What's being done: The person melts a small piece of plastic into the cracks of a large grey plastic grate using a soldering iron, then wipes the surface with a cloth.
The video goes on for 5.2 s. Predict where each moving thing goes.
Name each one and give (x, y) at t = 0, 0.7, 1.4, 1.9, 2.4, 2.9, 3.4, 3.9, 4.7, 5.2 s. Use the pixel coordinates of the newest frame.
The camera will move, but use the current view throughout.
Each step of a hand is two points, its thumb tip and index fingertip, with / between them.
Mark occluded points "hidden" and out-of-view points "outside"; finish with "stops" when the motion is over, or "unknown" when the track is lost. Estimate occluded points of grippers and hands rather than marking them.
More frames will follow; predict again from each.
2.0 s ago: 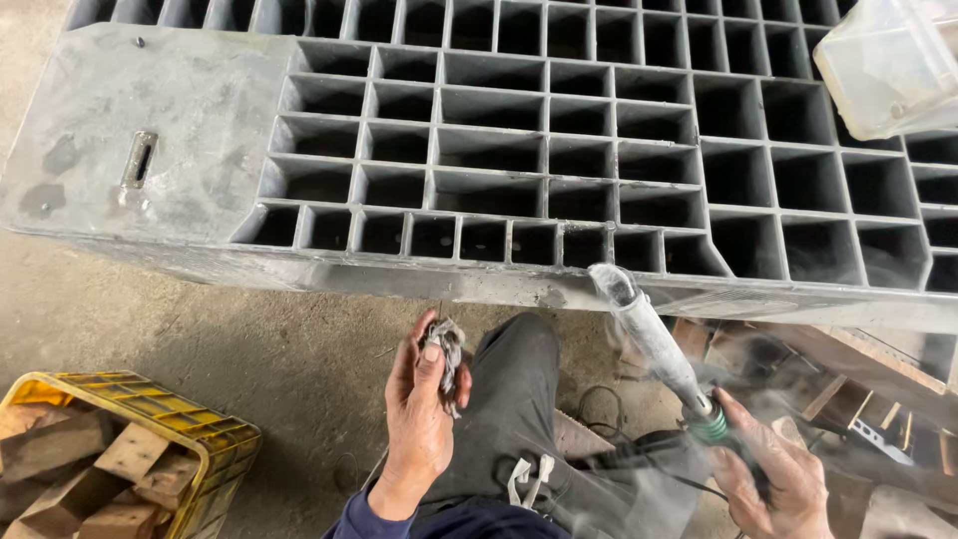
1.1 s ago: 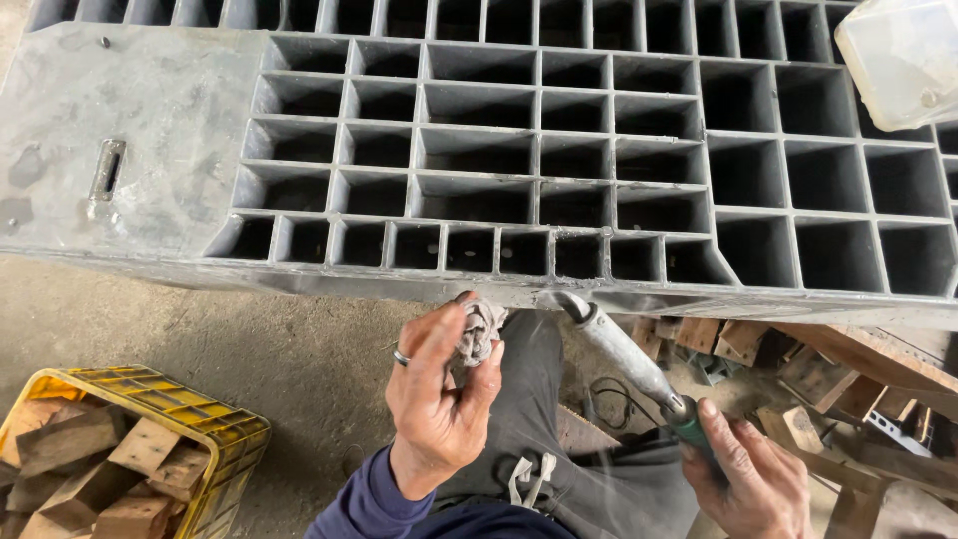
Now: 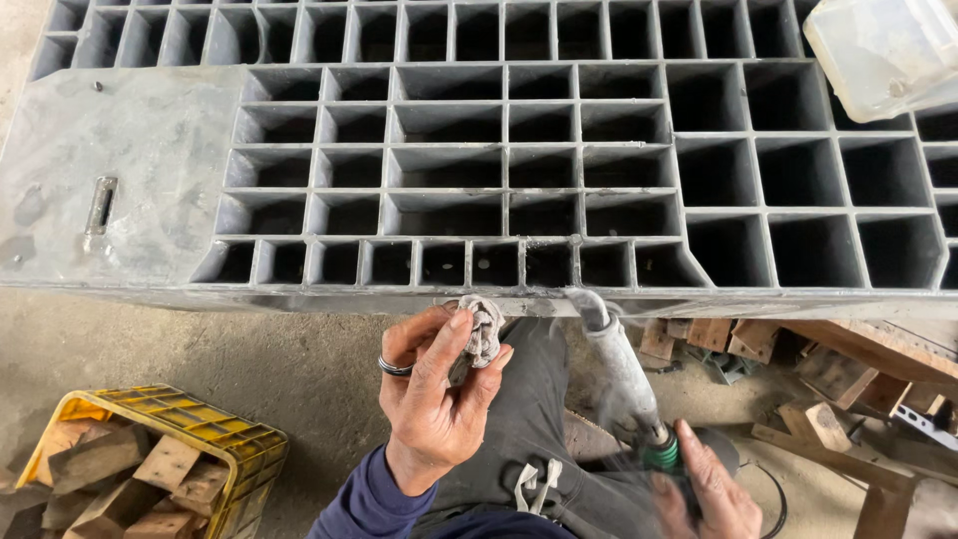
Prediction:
soldering iron with green and black handle: (647, 419) (708, 398) outside outside outside outside outside outside outside outside
small crumpled grey cloth: (481, 328) (549, 316) (482, 167) (535, 225) (565, 231) (598, 274) (626, 285) (624, 290) (638, 287) (655, 278)
left hand: (504, 357)/(462, 316) (547, 343)/(553, 311) (517, 170)/(468, 176) (530, 234)/(515, 219) (557, 237)/(550, 226) (605, 285)/(587, 274) (630, 297)/(612, 289) (632, 298)/(612, 285) (643, 293)/(623, 288) (661, 281)/(633, 276)
right hand: (668, 465)/(685, 430) (731, 473)/(745, 415) outside outside outside outside outside unknown

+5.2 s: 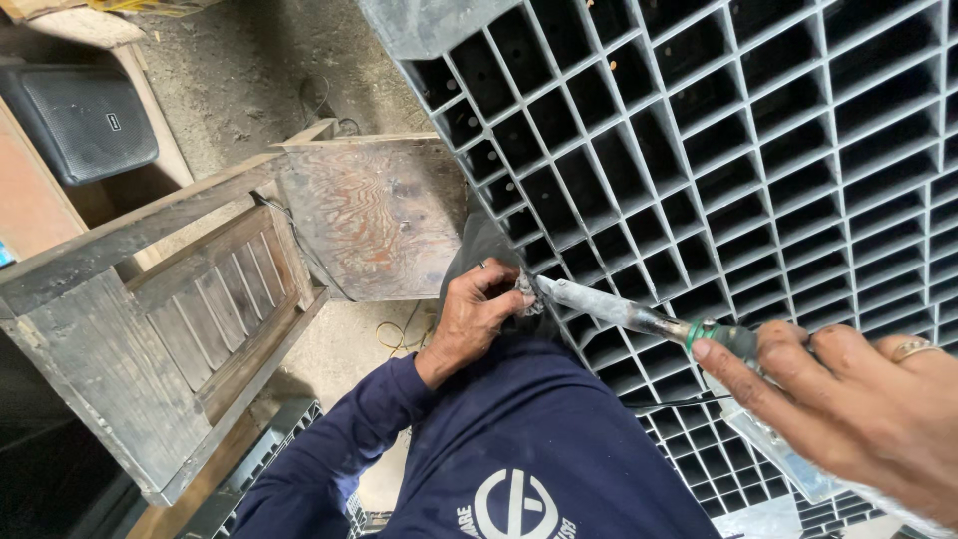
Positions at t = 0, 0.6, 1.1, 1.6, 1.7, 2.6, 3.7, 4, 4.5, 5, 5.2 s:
soldering iron with green and black handle: (662, 326) (659, 330) (656, 338) (585, 402) (572, 395) (560, 387) (563, 407) (561, 402) (569, 390) (565, 378) (575, 370)
small crumpled grey cloth: (527, 293) (529, 292) (518, 285) (502, 286) (499, 295) (484, 284) (475, 282) (477, 279) (473, 276) (466, 268) (459, 262)
left hand: (527, 297)/(524, 284) (528, 296)/(524, 286) (518, 292)/(521, 277) (493, 295)/(501, 276) (492, 303)/(502, 287) (477, 295)/(485, 278) (471, 289)/(477, 272) (471, 289)/(476, 271) (466, 287)/(473, 269) (460, 277)/(465, 260) (458, 278)/(461, 260)
right hand: (789, 389)/(703, 353) (786, 379)/(708, 355) (781, 399)/(702, 370) (575, 482)/(600, 417) (569, 475)/(585, 418) (572, 457)/(570, 404) (561, 485)/(590, 420) (556, 476)/(587, 415) (569, 462)/(596, 401) (578, 453)/(586, 387) (589, 443)/(594, 378)

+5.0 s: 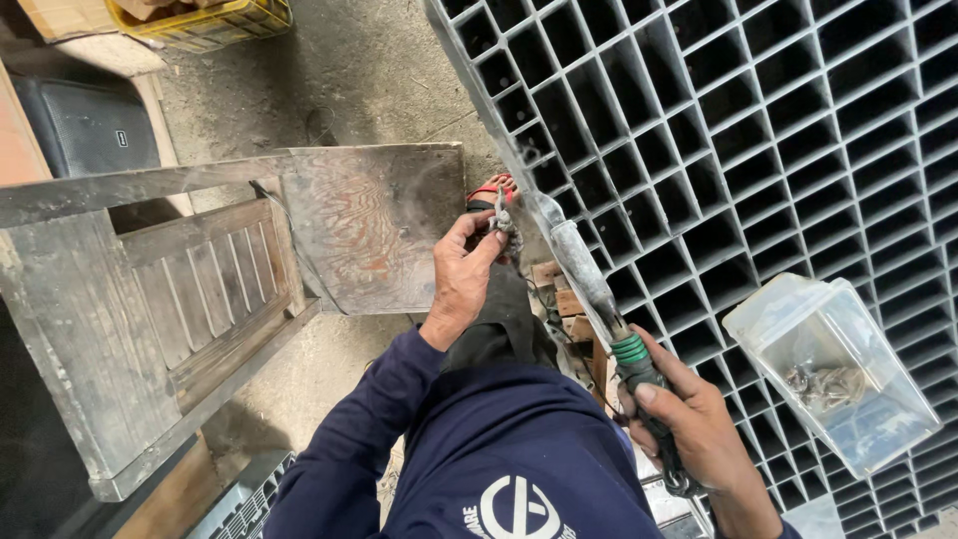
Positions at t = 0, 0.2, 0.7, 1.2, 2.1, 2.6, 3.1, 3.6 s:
soldering iron with green and black handle: (615, 322) (625, 311) (631, 329) (598, 298) (599, 326) (498, 331) (488, 331) (440, 287)
small crumpled grey cloth: (504, 223) (498, 217) (501, 214) (503, 161) (615, 230) (503, 216) (546, 224) (441, 215)
left hand: (499, 231)/(502, 217) (497, 232)/(499, 216) (495, 223)/(497, 199) (495, 174)/(494, 147) (587, 224)/(613, 217) (492, 219)/(492, 212) (515, 236)/(521, 243) (442, 203)/(453, 199)
right hand: (641, 391)/(635, 334) (653, 377)/(642, 323) (655, 397)/(643, 342) (619, 361)/(612, 310) (556, 329)/(575, 287) (457, 335)/(494, 308) (440, 331)/(480, 316) (409, 303)/(438, 296)

